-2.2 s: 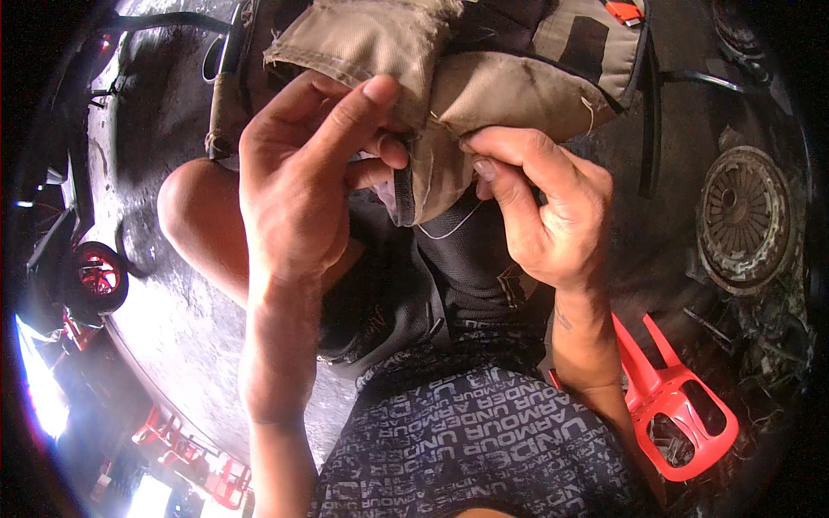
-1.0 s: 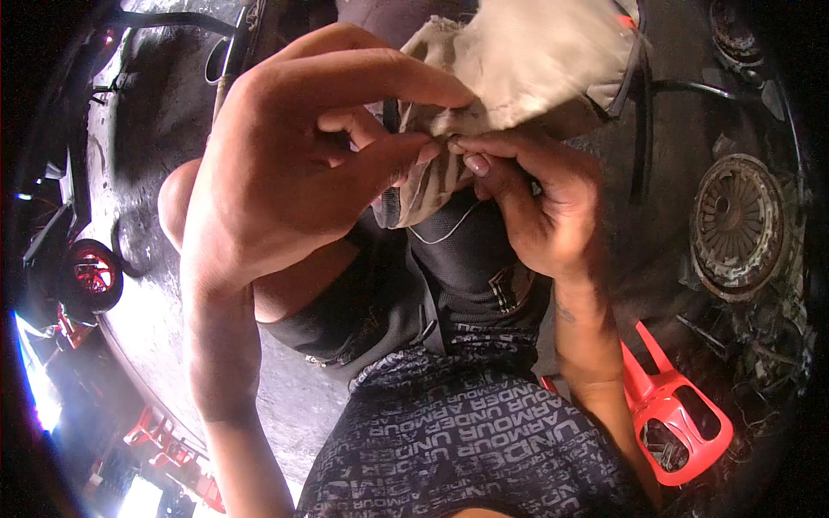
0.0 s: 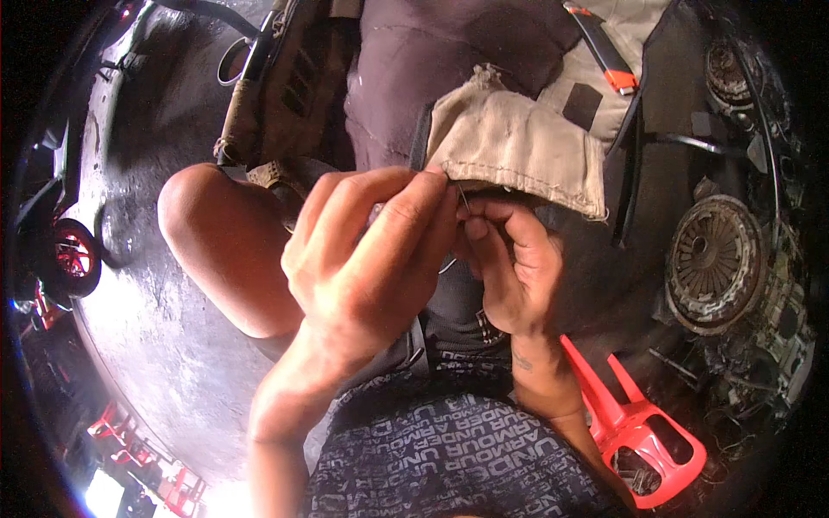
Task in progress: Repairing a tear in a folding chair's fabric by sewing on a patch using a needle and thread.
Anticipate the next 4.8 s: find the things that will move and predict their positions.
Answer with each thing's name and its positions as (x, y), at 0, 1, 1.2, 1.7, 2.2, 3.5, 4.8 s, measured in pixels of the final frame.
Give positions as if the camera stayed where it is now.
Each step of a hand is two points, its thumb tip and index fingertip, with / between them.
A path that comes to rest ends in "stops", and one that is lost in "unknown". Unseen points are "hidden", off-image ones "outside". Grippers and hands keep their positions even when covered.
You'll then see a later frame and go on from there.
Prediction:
beige fabric patch: (516, 145) (515, 141) (518, 142) (513, 141) (511, 138) (367, 87) (377, 94)
sewing needle with thread: (462, 198) (474, 192) (476, 195) (464, 195) hidden (428, 183) (429, 183)
left hand: (432, 198)/(435, 174) (449, 201)/(450, 176) (450, 206)/(452, 179) (443, 205)/(445, 186) (449, 212)/(447, 179) (305, 122)/(326, 106) (370, 163)/(361, 145)
right hand: (473, 221)/(460, 213) (483, 216)/(466, 208) (485, 212)/(467, 204) (479, 215)/(459, 204) (469, 216)/(457, 212) (458, 208)/(443, 202) (461, 203)/(446, 195)

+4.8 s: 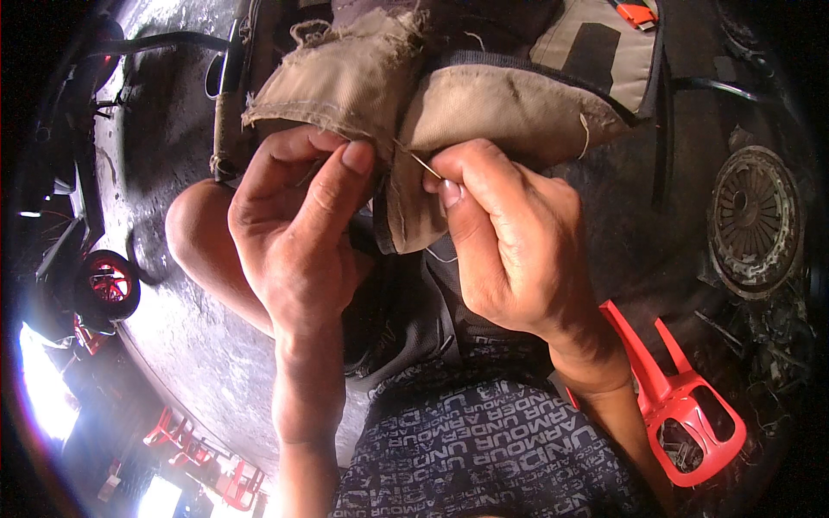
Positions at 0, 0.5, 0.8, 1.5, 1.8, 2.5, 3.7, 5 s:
beige fabric patch: (339, 80) (517, 67) (547, 123) (506, 83) (513, 86) (515, 89) (510, 86) (499, 73)
sewing needle with thread: (422, 164) (437, 160) (446, 157) (463, 152) (464, 153) hidden (450, 116) (424, 94)
left hand: (347, 157)/(336, 140) (445, 159)/(456, 114) (493, 243)/(496, 163) (403, 156)/(388, 120) (417, 156)/(409, 121) (438, 219)/(428, 132) (434, 185)/(428, 136) (401, 53)/(396, 63)
right hand: (463, 182)/(443, 176) (453, 187)/(441, 170) (466, 208)/(451, 183) (471, 168)/(439, 162) (476, 176)/(448, 171) (472, 161)/(451, 164) (463, 160)/(446, 167) (500, 146)/(478, 125)

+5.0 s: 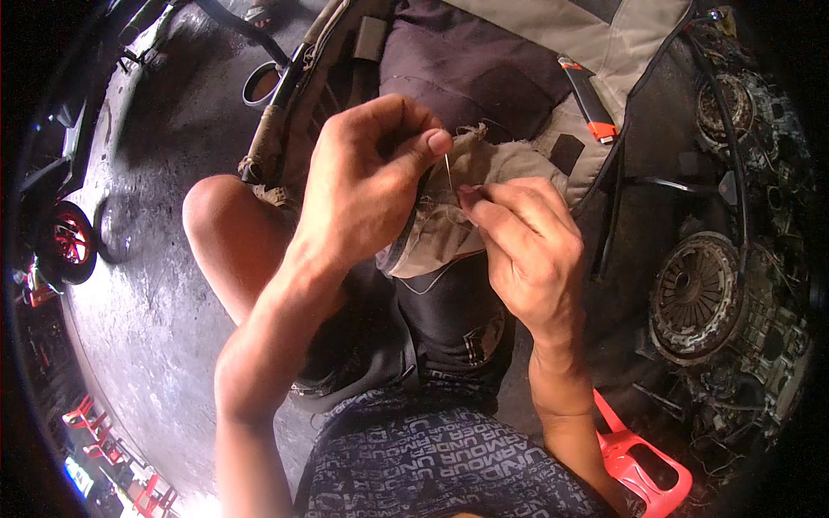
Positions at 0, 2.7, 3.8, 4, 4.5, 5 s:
beige fabric patch: (499, 166) (513, 199) (496, 201) (507, 201) (492, 187) (485, 188)
sewing needle with thread: (448, 170) hidden hidden (527, 254) (494, 220) (485, 219)
left hand: (443, 136)/(435, 141) (454, 219)/(434, 227) (439, 223)/(424, 239) (463, 226)/(447, 241) (462, 208)/(456, 244) (461, 208)/(461, 240)

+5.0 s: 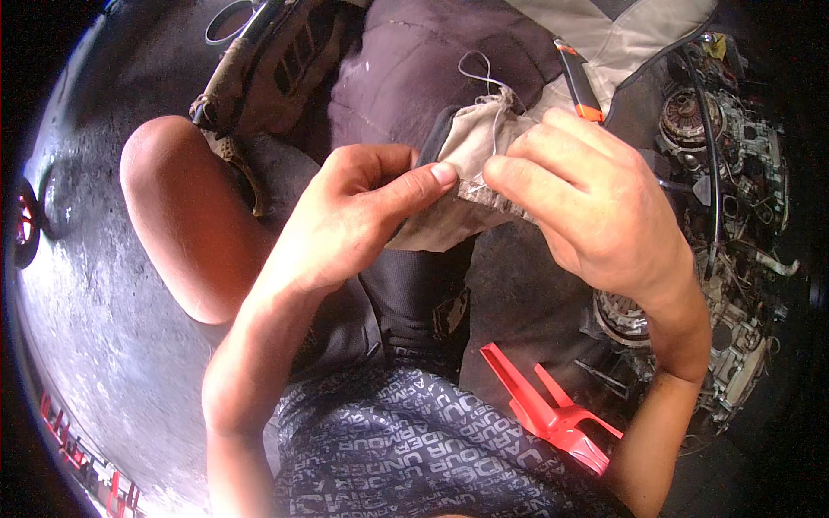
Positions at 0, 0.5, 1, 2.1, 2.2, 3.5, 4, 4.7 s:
beige fabric patch: (482, 149) (480, 180) (479, 175) (478, 172) (477, 169) (483, 182) (480, 188) (492, 191)
left hand: (455, 166)/(445, 203) (457, 219)/(444, 200) (445, 207)/(440, 192) (446, 207)/(442, 192) (445, 206)/(441, 191) (452, 205)/(445, 193) (452, 208)/(447, 194) (447, 199)/(444, 190)
right hand: (528, 196)/(508, 173) (507, 175)/(495, 167) (512, 155)/(498, 147) (518, 176)/(502, 159) (516, 173)/(500, 156) (502, 170)/(492, 163) (497, 180)/(485, 171) (500, 177)/(487, 172)

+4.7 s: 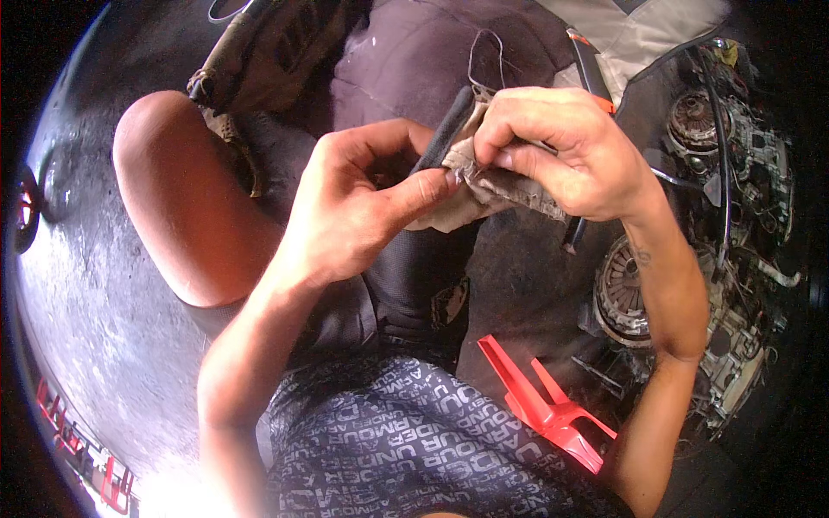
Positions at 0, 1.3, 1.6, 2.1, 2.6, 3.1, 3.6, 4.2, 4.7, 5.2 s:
beige fabric patch: (499, 175) (496, 160) (505, 164) (489, 176) (503, 167) (487, 155) (518, 173) (500, 129) (507, 150) (507, 140)
sewing needle with thread: (479, 172) (477, 168) (481, 173) (472, 175) (472, 171) (456, 176) (472, 166) (438, 185) (442, 233) (438, 233)
left hand: (451, 181)/(448, 171) (447, 180)/(444, 176) (451, 184)/(449, 177) (444, 182)/(443, 175) (443, 187)/(443, 174) (439, 179)/(438, 173) (450, 159)/(432, 190) (438, 138)/(434, 160) (454, 144)/(427, 170) (455, 139)/(437, 162)
right hand: (508, 160)/(494, 154) (521, 159)/(503, 151) (516, 156)/(500, 159) (502, 168)/(489, 170) (502, 156)/(494, 166) (495, 153)/(485, 157) (483, 165)/(484, 159) (469, 238)/(457, 207) (469, 273)/(453, 257) (478, 231)/(456, 204)

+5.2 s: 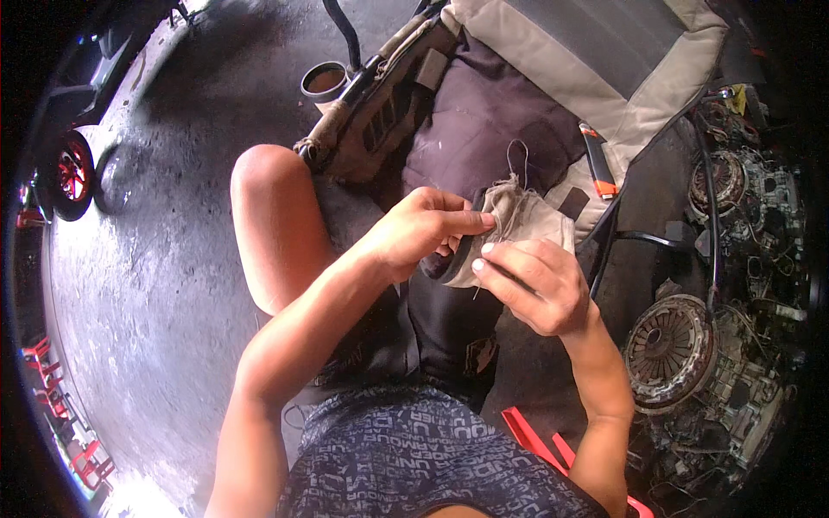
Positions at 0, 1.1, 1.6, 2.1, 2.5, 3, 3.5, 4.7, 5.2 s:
sewing needle with thread: (477, 289) (608, 492) (615, 516) (621, 515) (619, 514) (618, 509) (609, 487) (477, 279) (479, 259)
left hand: (492, 222)/(479, 239) (478, 205)/(469, 224) (475, 204)/(459, 223) (475, 205)/(458, 226) (478, 203)/(465, 218) (496, 214)/(481, 209) (483, 249)/(477, 229) (463, 259)/(492, 236) (468, 226)/(478, 220)
right hand: (506, 290)/(491, 267) outside outside outside outside outside (622, 514)/(630, 503) (486, 311)/(481, 309) (485, 285)/(480, 278)

